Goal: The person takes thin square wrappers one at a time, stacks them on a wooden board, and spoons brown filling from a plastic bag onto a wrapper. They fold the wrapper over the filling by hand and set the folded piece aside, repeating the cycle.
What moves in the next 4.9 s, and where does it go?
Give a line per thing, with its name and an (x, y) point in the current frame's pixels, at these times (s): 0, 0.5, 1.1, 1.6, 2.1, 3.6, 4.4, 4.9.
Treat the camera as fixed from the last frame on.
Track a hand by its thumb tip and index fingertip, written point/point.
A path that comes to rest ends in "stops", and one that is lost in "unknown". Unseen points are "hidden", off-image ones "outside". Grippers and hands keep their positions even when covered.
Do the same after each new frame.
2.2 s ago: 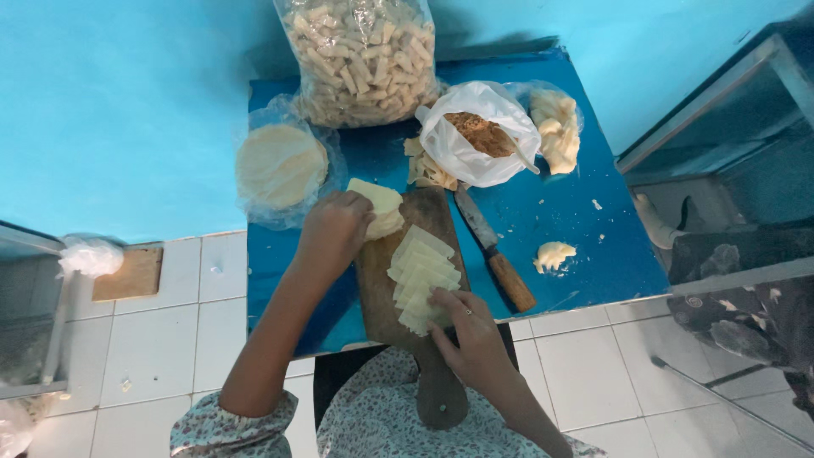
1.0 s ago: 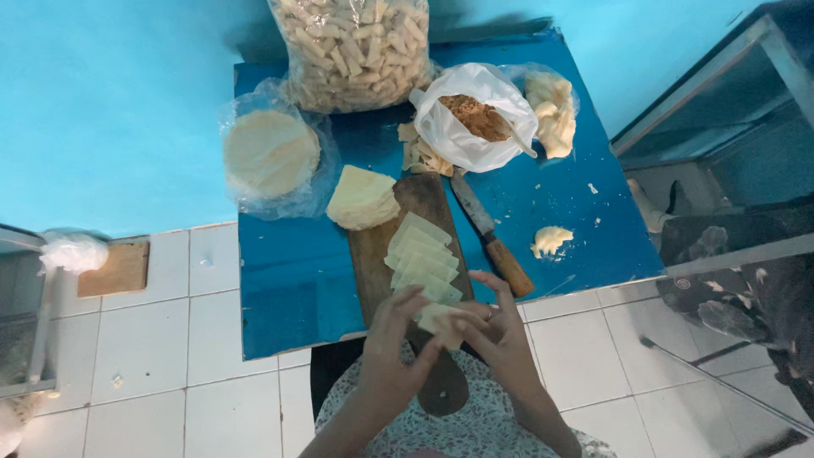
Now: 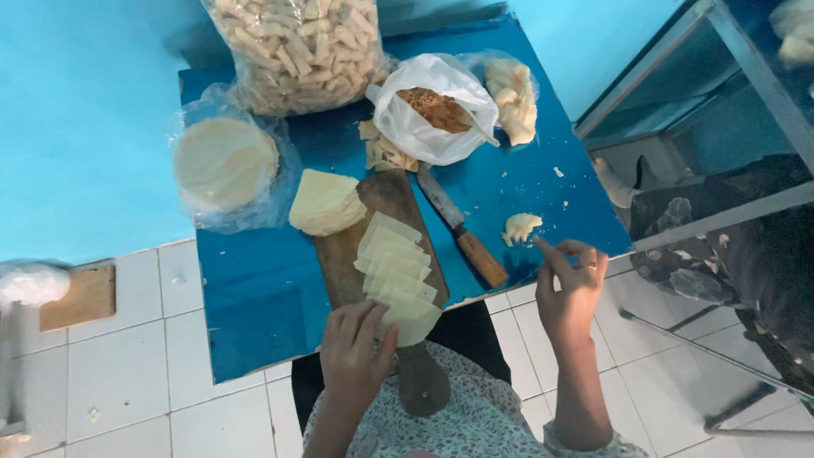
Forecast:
left hand: (395, 326)/(384, 307) (411, 352)/(401, 327) (408, 355)/(399, 328) (416, 356)/(400, 320) (422, 356)/(405, 316) (425, 344)/(398, 300) (423, 341)/(396, 298) (420, 331)/(390, 286)
right hand: (544, 264)/(534, 240) (538, 268)/(519, 240) (540, 265)/(518, 250) (476, 302)/(448, 289) (436, 302)/(404, 285) (440, 288)/(399, 262) (431, 267)/(396, 249) (433, 253)/(400, 235)

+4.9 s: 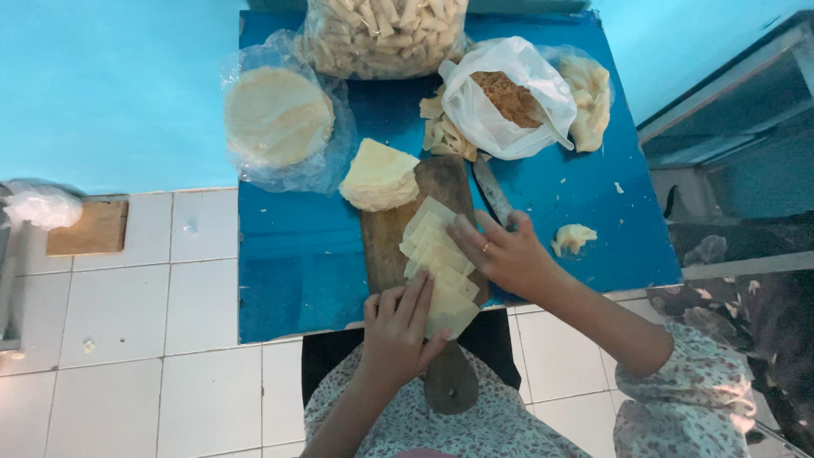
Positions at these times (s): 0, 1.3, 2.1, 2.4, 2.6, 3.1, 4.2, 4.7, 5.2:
left hand: (450, 329)/(427, 278) (447, 326)/(426, 280) (447, 304)/(426, 257) (446, 303)/(425, 257) (445, 301)/(425, 255) (442, 299)/(424, 256) (431, 296)/(419, 255) (435, 293)/(417, 249) (438, 294)/(421, 248)
right hand: (473, 251)/(444, 227) (476, 292)/(446, 275) (464, 245)/(437, 224) (464, 259)/(429, 229) (466, 237)/(433, 210) (464, 230)/(432, 206) (587, 287)/(559, 250) (510, 243)/(476, 223) (465, 214)/(439, 191)

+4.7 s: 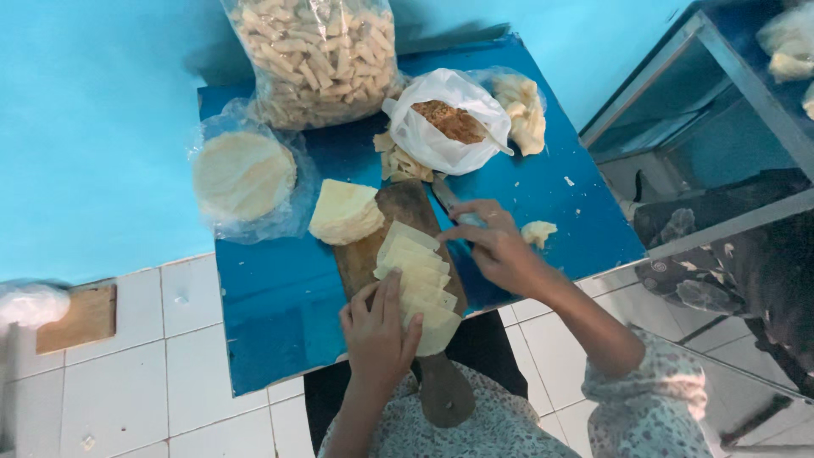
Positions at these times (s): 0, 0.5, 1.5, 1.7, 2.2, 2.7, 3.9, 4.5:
white plastic spoon: (492, 137) (492, 137) (488, 126) (491, 129) (482, 189) (454, 317) (474, 136) (475, 136)
left hand: (420, 313)/(394, 273) (423, 313)/(399, 272) (412, 322)/(394, 292) (394, 343)/(377, 327) (411, 347)/(394, 333) (407, 341)/(399, 334) (422, 348)/(418, 334) (429, 347)/(426, 334)
right hand: (482, 252)/(446, 239) (437, 233)/(407, 215) (495, 119)/(514, 105) (505, 120)/(528, 106) (515, 184)/(538, 165) (486, 313)/(502, 297) (504, 147)/(536, 108) (458, 338)/(484, 317)

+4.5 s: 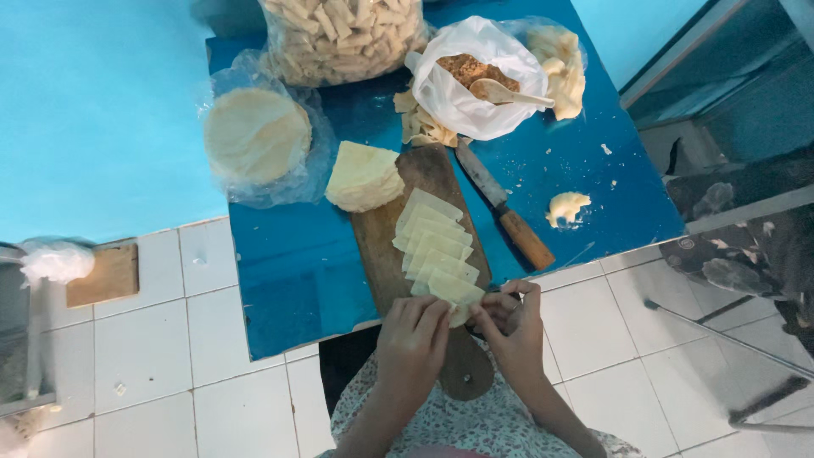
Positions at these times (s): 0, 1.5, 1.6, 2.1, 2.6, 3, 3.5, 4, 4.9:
thin pale yellow wrapper: (458, 304) (444, 297) (444, 295) (441, 293) (442, 293) (441, 293) (438, 294) (436, 290) (439, 286)
left hand: (446, 319)/(443, 305) (440, 329)/(441, 311) (439, 325)/(441, 310) (434, 313)/(436, 303) (439, 324)/(439, 309) (436, 312)/(434, 302) (438, 320)/(437, 307) (437, 310)/(433, 302) (434, 304)/(430, 295)
right hand: (474, 309)/(502, 290) (460, 316)/(461, 301) (459, 318)/(464, 301) (458, 311)/(458, 296) (455, 313)/(455, 295) (456, 310)/(452, 291) (456, 305)/(444, 267) (455, 301)/(449, 287) (450, 303)/(453, 289)

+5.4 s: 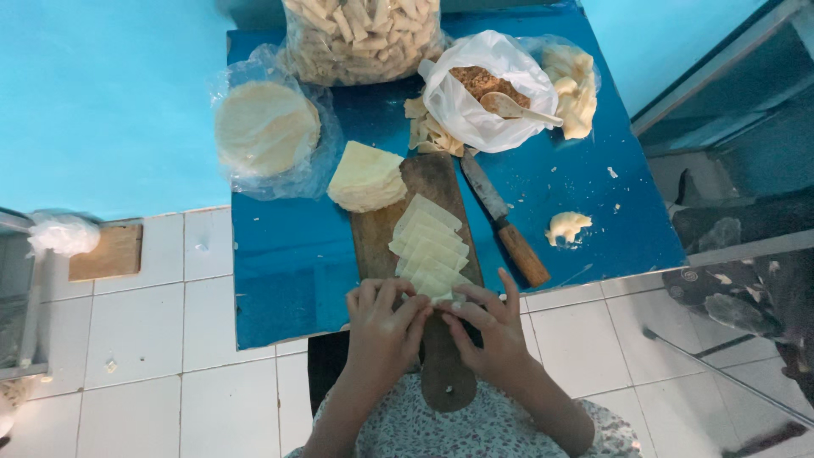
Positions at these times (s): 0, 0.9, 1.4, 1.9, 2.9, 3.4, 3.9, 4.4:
thin pale yellow wrapper: (436, 296) (430, 292) (432, 277) (454, 272) hidden hidden hidden hidden
white plastic spoon: (516, 109) (516, 109) (516, 109) (516, 109) (516, 109) (517, 116) (508, 114) (515, 134)
left hand: (426, 312)/(423, 302) (423, 306)/(403, 266) (427, 307)/(405, 269) (429, 305)/(405, 268) (431, 303)/(406, 267) (413, 304)/(388, 275) (417, 310)/(402, 290) (419, 304)/(409, 290)
right hand: (448, 318)/(452, 303) (446, 315)/(446, 287) (448, 286)/(459, 251) (464, 267)/(458, 220) outside (542, 127)/(566, 109) (534, 111)/(557, 93) (561, 133)/(587, 113)

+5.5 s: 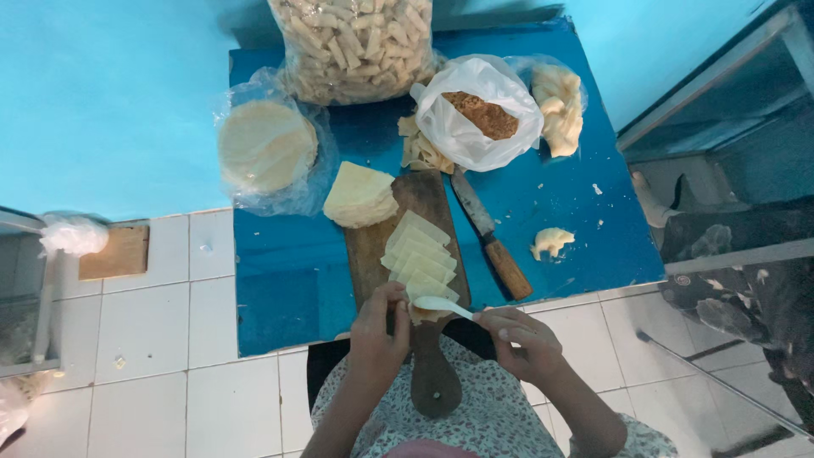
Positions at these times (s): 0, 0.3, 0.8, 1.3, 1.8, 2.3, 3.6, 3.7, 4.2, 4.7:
thin pale yellow wrapper: (431, 300) (433, 302) (436, 299) (436, 299) (426, 292) (423, 292) (419, 292) (419, 290) stops
white plastic spoon: (444, 307) (496, 209) (493, 130) stops
left hand: (406, 305)/(401, 290) (415, 311)/(411, 292) (424, 315)/(423, 305) (422, 322)/(423, 309) (423, 318)/(425, 301) (421, 330)/(422, 312) (417, 321)/(418, 309) (416, 319)/(418, 307) (413, 306)/(414, 300) (411, 303)/(413, 296)
right hand: (489, 326)/(502, 322) (540, 230)/(576, 225) (489, 234)/(517, 197) (450, 309)/(468, 274) (436, 318)/(446, 300) (444, 325)/(443, 304) (435, 317)/(434, 300) (436, 317)/(435, 301) (435, 302)/(434, 292) (431, 304)/(429, 290)

